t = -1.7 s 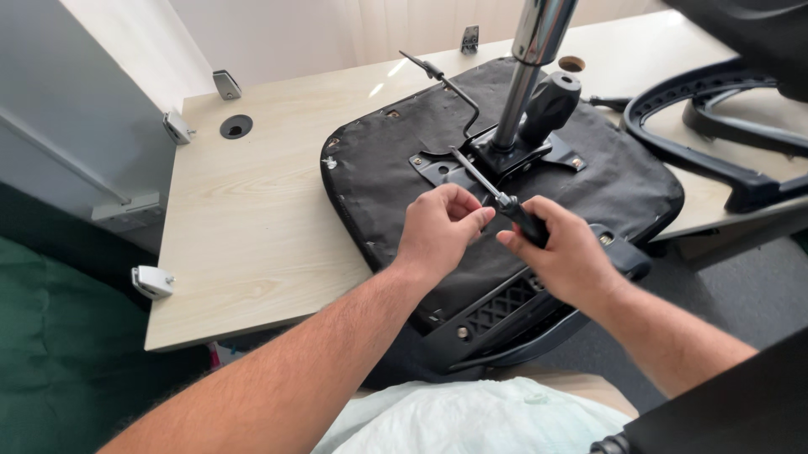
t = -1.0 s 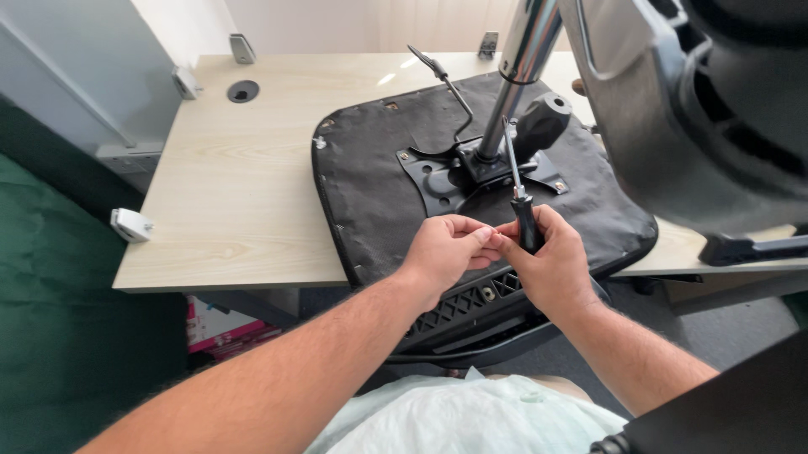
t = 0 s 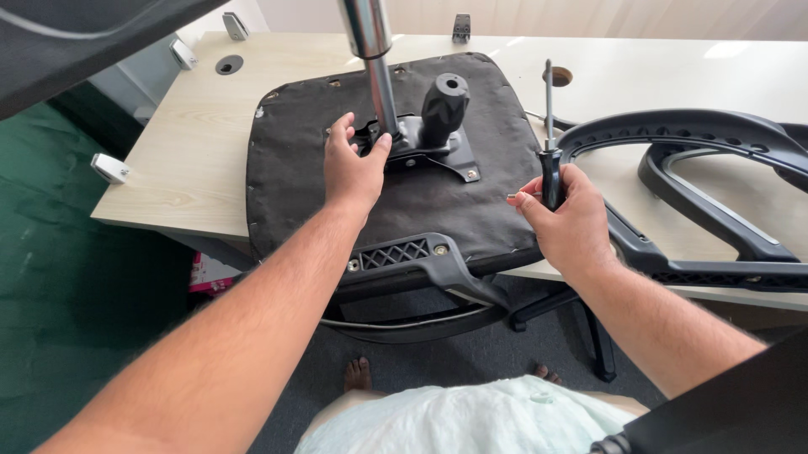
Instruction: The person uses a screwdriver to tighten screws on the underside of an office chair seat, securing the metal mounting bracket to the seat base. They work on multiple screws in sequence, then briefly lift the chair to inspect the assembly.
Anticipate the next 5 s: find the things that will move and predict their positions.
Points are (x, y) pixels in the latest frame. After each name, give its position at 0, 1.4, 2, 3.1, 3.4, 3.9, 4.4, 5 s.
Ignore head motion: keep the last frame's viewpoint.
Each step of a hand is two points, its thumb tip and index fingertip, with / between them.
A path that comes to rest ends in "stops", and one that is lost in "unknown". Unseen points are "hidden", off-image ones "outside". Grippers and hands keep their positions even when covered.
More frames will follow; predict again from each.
black-handled screwdriver: (549, 151) (577, 174) (526, 84) (487, 101) (490, 97) (484, 85) (465, 97) (469, 87)
small metal screw: (511, 198) (551, 220) (506, 133) (482, 138) (480, 135) (473, 129) stops
black office chair seat with base: (394, 164) (434, 176) (402, 187) (428, 193) (445, 186) (438, 187) (437, 180) (437, 176)
left hand: (387, 141)/(350, 119) (430, 118)/(417, 124) (418, 172)/(365, 162) (450, 203)/(379, 186) (482, 160)/(446, 121) (474, 160)/(450, 127) (475, 155)/(448, 120) (475, 154)/(447, 118)
right hand: (521, 197)/(531, 195) (555, 214)/(566, 209) (506, 129)/(521, 116) (486, 129)/(491, 118) (479, 125)/(487, 115) (476, 129)/(484, 115) stops

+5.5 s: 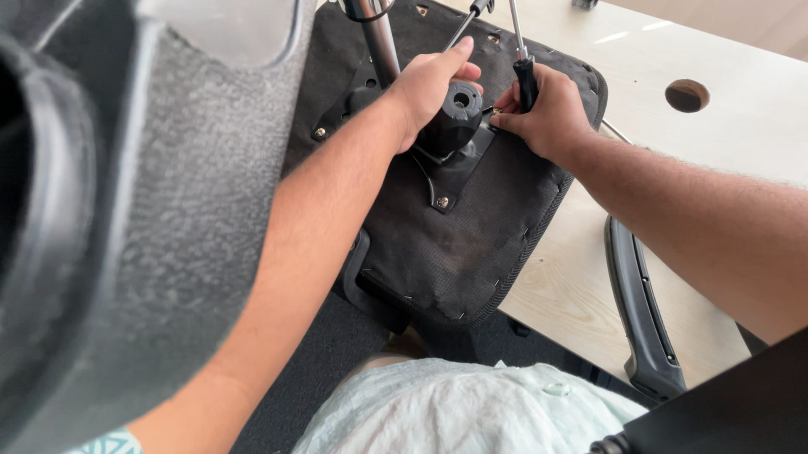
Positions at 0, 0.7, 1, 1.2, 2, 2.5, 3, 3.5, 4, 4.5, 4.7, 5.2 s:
black-handled screwdriver: (523, 59) (512, 65) (544, 50) (547, 49) (573, 49) (533, 57) (532, 56) (514, 41) (507, 44) (508, 38) (515, 43) (505, 44)
left hand: (467, 41)/(480, 74) (502, 162)/(493, 116) (509, 162)/(493, 107) (515, 160)/(494, 106) (513, 161)/(489, 111) stops
right hand: (497, 120)/(516, 101) (498, 126)/(512, 106) (523, 102)/(550, 94) (562, 72)/(564, 76) (582, 28)/(604, 9) (532, 43)/(558, 13) (525, 43)/(551, 7) outside (488, 7)/outside (510, 2)/outside (511, 11)/outside outside

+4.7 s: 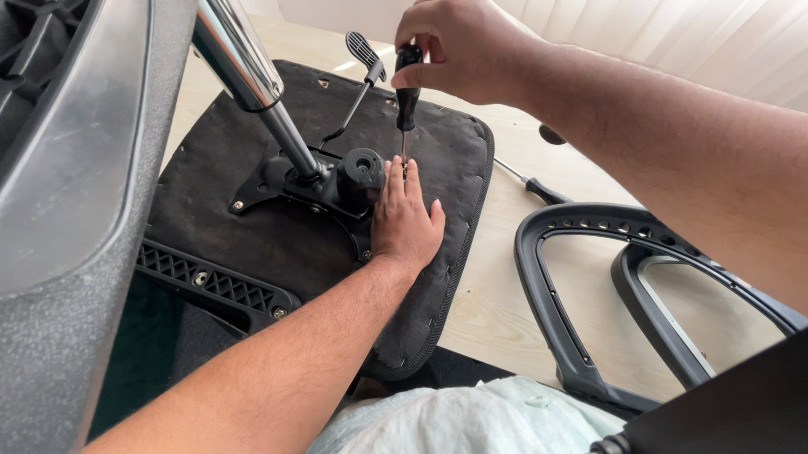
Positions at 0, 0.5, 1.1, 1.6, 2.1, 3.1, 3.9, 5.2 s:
right hand: (398, 82)/(403, 50) (388, 72)/(378, 51) (407, 79)/(394, 58) (391, 85)/(424, 61) (395, 73)/(391, 56) (399, 83)/(397, 69) (405, 81)/(384, 68) (392, 99)/(381, 78)

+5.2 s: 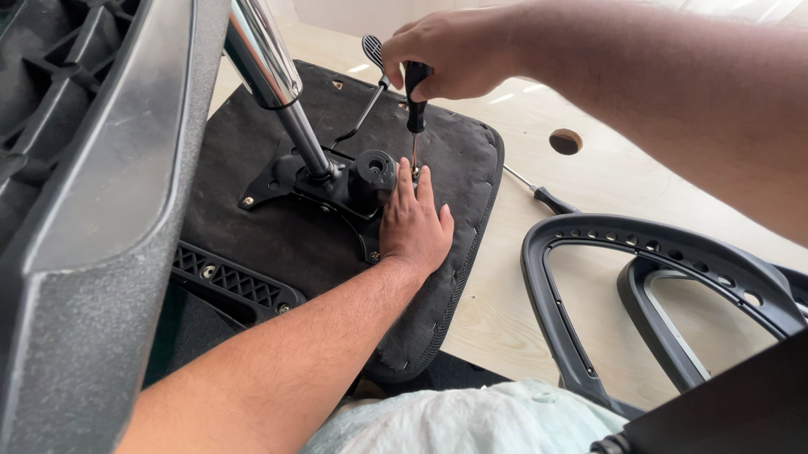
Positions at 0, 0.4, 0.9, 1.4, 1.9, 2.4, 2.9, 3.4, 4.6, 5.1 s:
left hand: (442, 208)/(418, 167) (440, 209)/(419, 169) (434, 226)/(421, 191) (423, 240)/(418, 205) (423, 240)/(418, 205) (416, 251)/(418, 223) (367, 232)/(342, 224) stops
right hand: (410, 104)/(399, 84) (414, 84)/(399, 67) (420, 83)/(409, 76) (425, 82)/(408, 73) (402, 83)/(423, 70) (404, 84)/(422, 76) (393, 93)/(416, 75) (399, 84)/(407, 76) (385, 99)/(398, 84) (381, 94)/(402, 75)

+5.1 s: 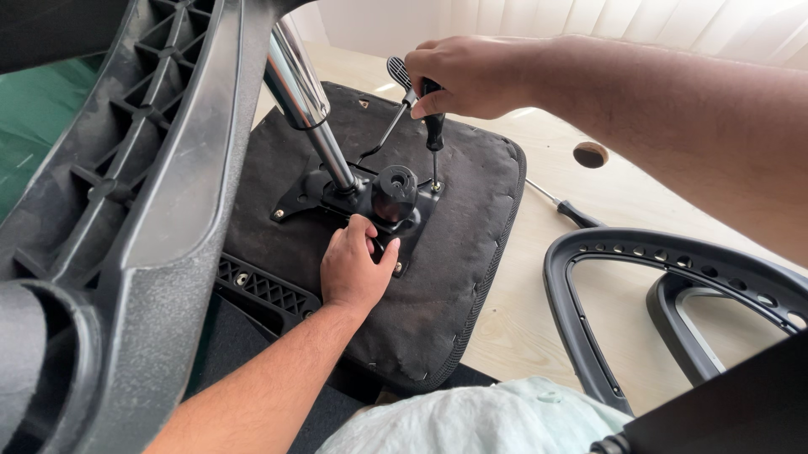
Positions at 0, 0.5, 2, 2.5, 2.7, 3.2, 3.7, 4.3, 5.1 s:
right hand: (409, 112)/(429, 94) (429, 92)/(444, 80) (411, 90)/(447, 87) (422, 88)/(443, 88) (418, 94)/(405, 83) (417, 90)/(412, 96) (429, 91)/(434, 91) (429, 112)/(428, 104) (422, 105)/(448, 90)

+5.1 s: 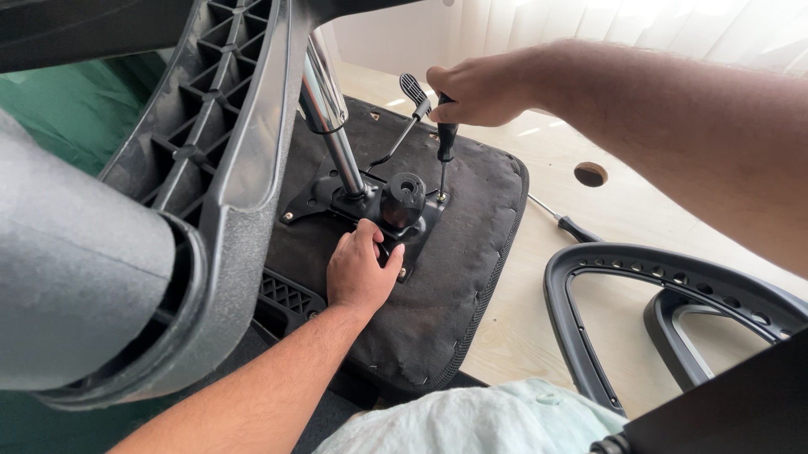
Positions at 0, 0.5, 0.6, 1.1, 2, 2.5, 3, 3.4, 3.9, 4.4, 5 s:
right hand: (430, 116)/(456, 103) (424, 111)/(435, 101) (416, 123)/(437, 111) (431, 115)/(439, 102) (433, 120)/(466, 112) (430, 128)/(473, 116) (429, 118)/(458, 115) (433, 117)/(451, 106) (441, 106)/(454, 99) (438, 112)/(450, 104) (430, 124)/(447, 113)

